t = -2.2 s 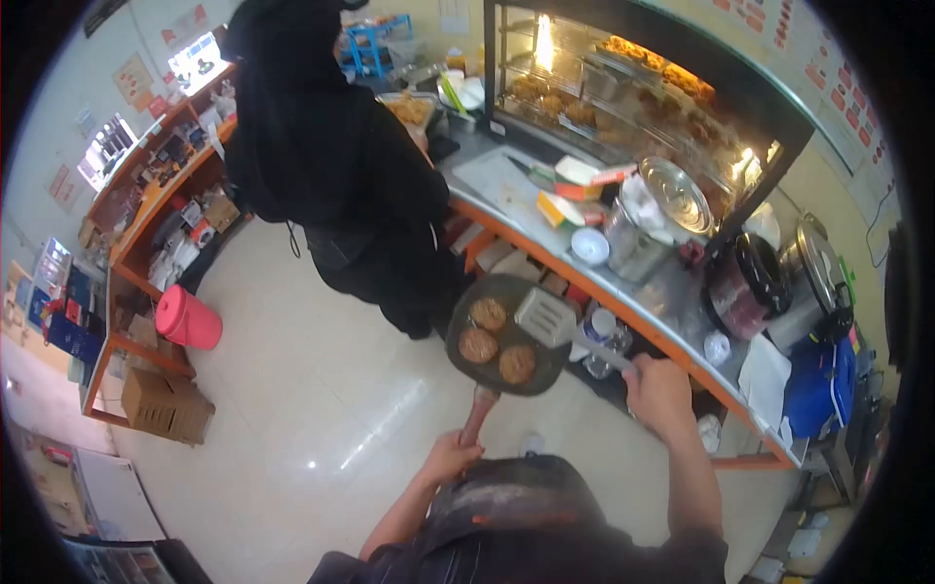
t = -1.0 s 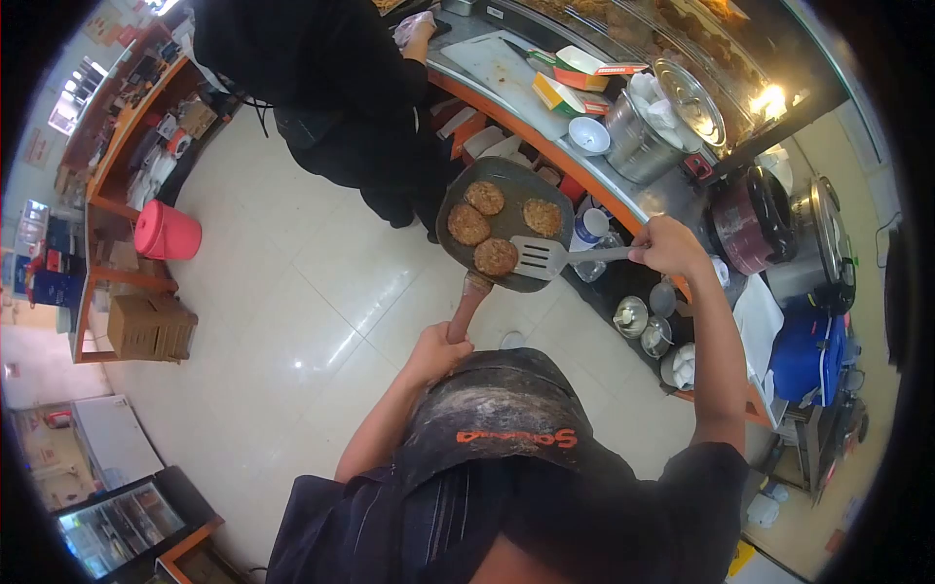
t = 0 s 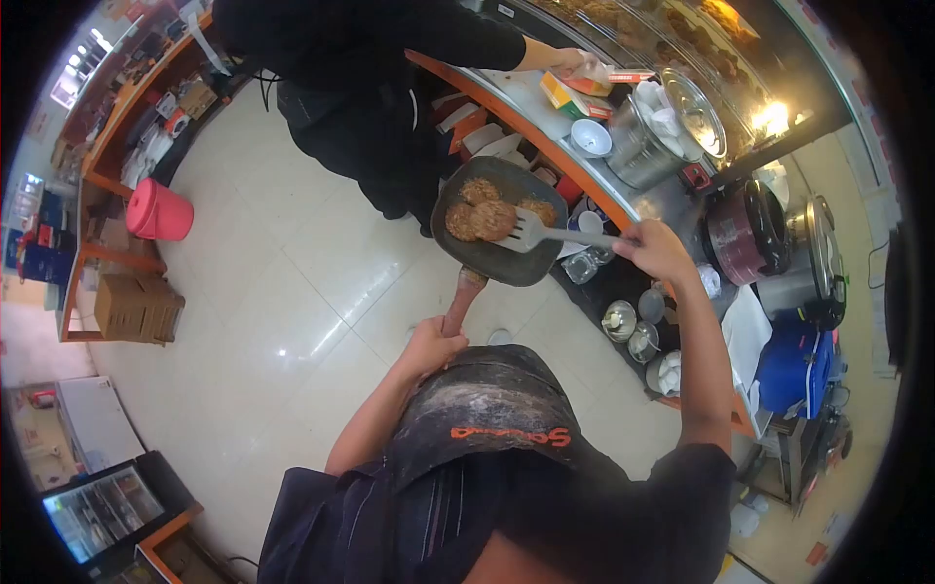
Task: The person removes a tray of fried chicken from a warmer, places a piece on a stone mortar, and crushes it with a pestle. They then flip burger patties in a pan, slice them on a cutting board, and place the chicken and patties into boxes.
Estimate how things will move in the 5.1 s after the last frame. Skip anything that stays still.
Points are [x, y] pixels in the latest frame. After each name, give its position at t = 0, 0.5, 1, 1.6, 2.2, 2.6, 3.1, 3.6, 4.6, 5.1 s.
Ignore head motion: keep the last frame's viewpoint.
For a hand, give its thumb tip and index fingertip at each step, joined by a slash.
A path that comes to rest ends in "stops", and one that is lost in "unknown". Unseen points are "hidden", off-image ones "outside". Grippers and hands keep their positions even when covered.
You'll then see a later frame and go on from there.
square grill pan with brown handle: [498, 223] [490, 222] [479, 213] [479, 208] [463, 203] [459, 201] [471, 203] [481, 209] [479, 213] [479, 204]
gray slotted spatula: [548, 234] [505, 220] [511, 230] [558, 223] [528, 231] [508, 224] [526, 200] [537, 198] [518, 192] [534, 193]
cooked burger patty: [492, 220] [454, 219] [444, 215] [443, 208] [430, 211] [424, 209] [435, 208] [446, 209] [443, 214] [442, 205]
cooked burger patty: [479, 191] [470, 193] [457, 186] [457, 178] [438, 181] [432, 177] [446, 176] [458, 182] hidden hidden
cooked burger patty: [538, 212] [527, 206] [523, 198] [516, 190] [500, 187] [492, 176] [490, 165] [497, 168] [463, 178] [462, 172]
right hand: [620, 248]/[628, 243] [565, 210]/[584, 206] [578, 201]/[604, 194] [612, 222]/[638, 225] [578, 226]/[599, 227] [548, 237]/[567, 241] [557, 235]/[575, 250] [583, 232]/[602, 242] [573, 181]/[597, 178] [594, 198]/[618, 196]

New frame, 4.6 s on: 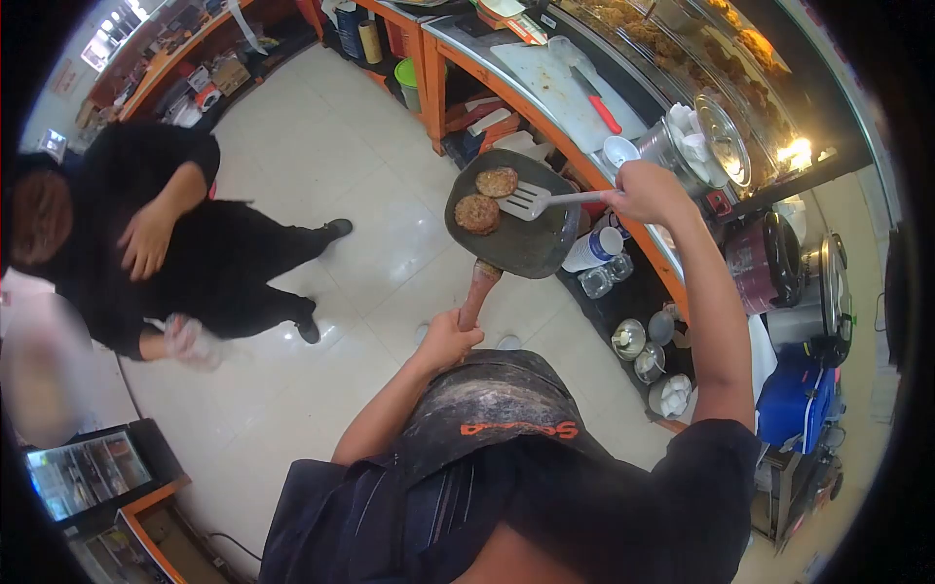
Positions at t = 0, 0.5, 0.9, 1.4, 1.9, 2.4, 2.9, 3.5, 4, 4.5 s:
square grill pan with brown handle: [511, 216] [512, 207] [527, 195] [497, 167] [454, 94] [481, 50] [484, 41] [484, 27] [479, 29] [470, 34]
gray slotted spatula: [552, 200] [566, 203] [559, 186] [536, 155] [507, 107] [555, 64] [589, 74] [521, 23] [487, 46] [502, 41]
cooked burger patty: [476, 213] [476, 205] [484, 194] [455, 175] [429, 114] [453, 74] [462, 63] [480, 52] [480, 54] [503, 47]
cooked burger patty: [497, 181] [496, 176] [499, 164] [483, 142] [476, 103] [536, 68] [572, 84] stops
left hand: [481, 333]/[475, 329] [477, 325]/[470, 322] [491, 310]/[484, 307] [467, 280]/[459, 277] [401, 186]/[395, 186] [422, 110]/[416, 109] [418, 82]/[414, 81] [414, 64]/[413, 67] [412, 71]/[410, 71] [410, 76]/[407, 77]
right hand: [606, 194]/[628, 194] [623, 213]/[645, 214] [608, 205]/[625, 217] [583, 175]/[601, 187] [546, 131]/[569, 153] [590, 92]/[605, 114] [602, 93]/[612, 105] [546, 31]/[567, 43] [514, 58]/[531, 77] [524, 59]/[538, 83]

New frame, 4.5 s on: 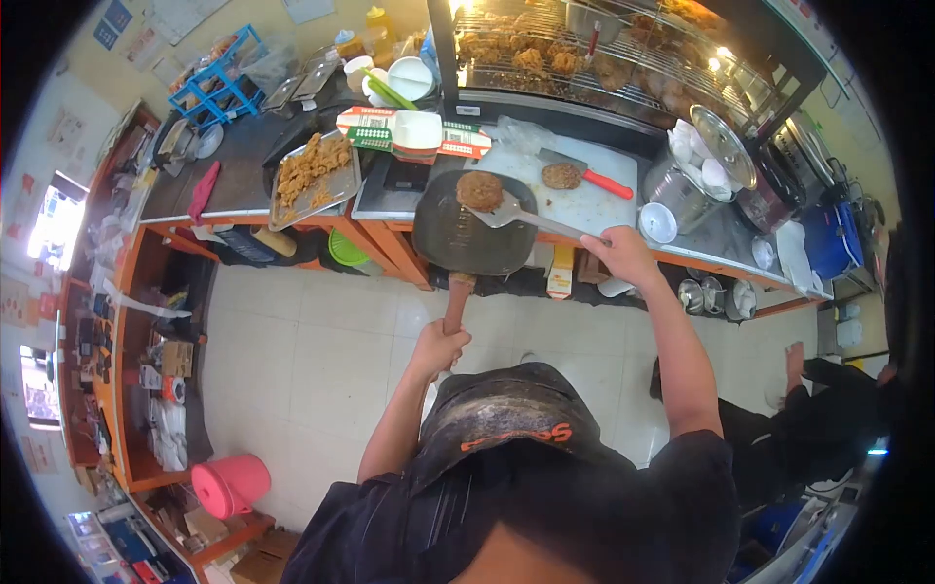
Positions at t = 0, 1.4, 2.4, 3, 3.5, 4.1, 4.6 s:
square grill pan with brown handle: [473, 226] [439, 245] [500, 306] [632, 507] outside outside hidden
gray slotted spatula: [526, 218] [443, 267] [539, 293] [664, 498] outside outside hidden
cooked burger patty: [479, 191] [522, 178] [522, 178] hidden hidden hidden hidden
left hand: [468, 336]/[462, 336] [419, 364]/[415, 358] [597, 377]/[591, 381] [696, 475]/[692, 476] outside outside unknown
right hand: [585, 240]/[609, 254] [506, 311]/[535, 332] [600, 273]/[610, 267] [680, 442]/[678, 430] outside outside unknown

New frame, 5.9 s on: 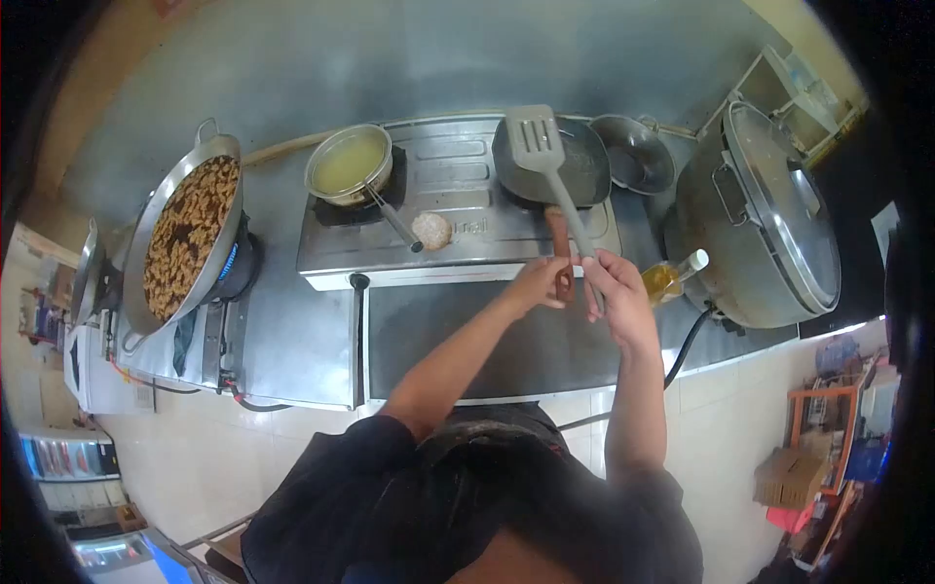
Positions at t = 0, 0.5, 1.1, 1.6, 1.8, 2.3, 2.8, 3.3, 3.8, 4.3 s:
gray slotted spatula: [552, 175] [464, 199] [468, 199] [468, 199] [468, 199] [468, 199] [468, 199] hidden hidden hidden
pale raw patty: [431, 228] [431, 229] [454, 289] [560, 333] [554, 264] [539, 161] [602, 220] hidden hidden hidden
pale raw patty: hidden hidden hidden [607, 323] [634, 232] [604, 180] [636, 230] hidden hidden hidden
left hand: [566, 270]/[561, 276] [447, 249]/[430, 218] [467, 306]/[454, 273] [579, 353]/[584, 310] [602, 209]/[584, 184] [539, 163]/[535, 136] [520, 432]/[540, 426] [532, 524]/[544, 504] outside outside
right hand: [588, 258]/[574, 264] [467, 240]/[474, 254] [499, 312]/[523, 290] [609, 320]/[581, 321] [620, 241]/[605, 229] [603, 161]/[605, 152] [618, 407]/[626, 398] [598, 551]/[607, 551] outside outside

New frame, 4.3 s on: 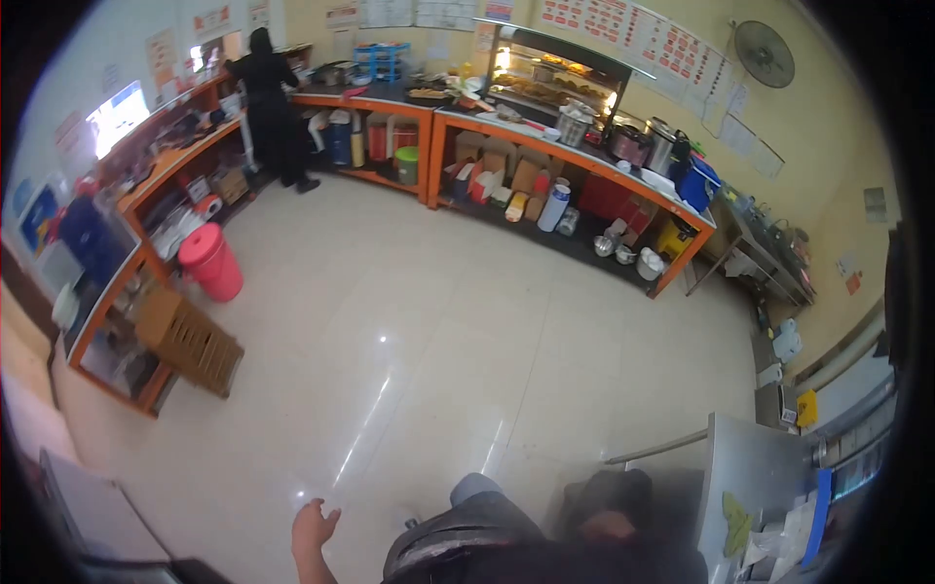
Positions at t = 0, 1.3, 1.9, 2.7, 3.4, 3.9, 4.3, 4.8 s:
left hand: [339, 512]/[321, 503] [459, 106]/[460, 106] [502, 103]/[503, 102] [522, 95]/[520, 94] [504, 85]/[502, 85] [511, 101]/[512, 98] [489, 98]/[487, 98] [476, 99]/[474, 98]
right hand: [584, 530]/[586, 529] [517, 247]/[522, 253] [529, 115]/[531, 117] [525, 89]/[522, 91] [522, 87]/[517, 92] [534, 99]/[531, 100] [503, 113]/[496, 111] [506, 112]/[500, 109]

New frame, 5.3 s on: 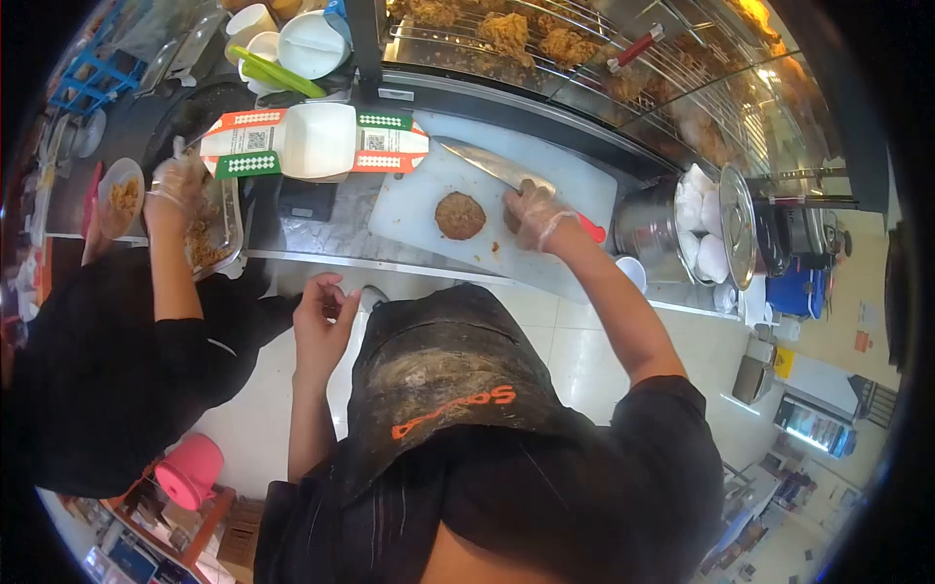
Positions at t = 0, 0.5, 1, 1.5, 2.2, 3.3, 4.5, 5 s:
red-handled knife: [519, 178] [519, 178] [519, 178] [480, 226] hidden [502, 177] [521, 198] [532, 194]
left hand: [355, 294]/[340, 282] [361, 297]/[345, 284] [360, 297]/[344, 283] [346, 363]/[330, 360] [413, 448]/[415, 447] [368, 329]/[365, 330] [498, 153]/[464, 169] [529, 171]/[501, 179]
right hand: [521, 228]/[509, 203] [521, 245]/[502, 217] [539, 223]/[523, 194] [546, 225]/[566, 200] [312, 352]/[318, 332] [573, 201]/[563, 194] [552, 264]/[556, 220] [542, 273]/[540, 220]

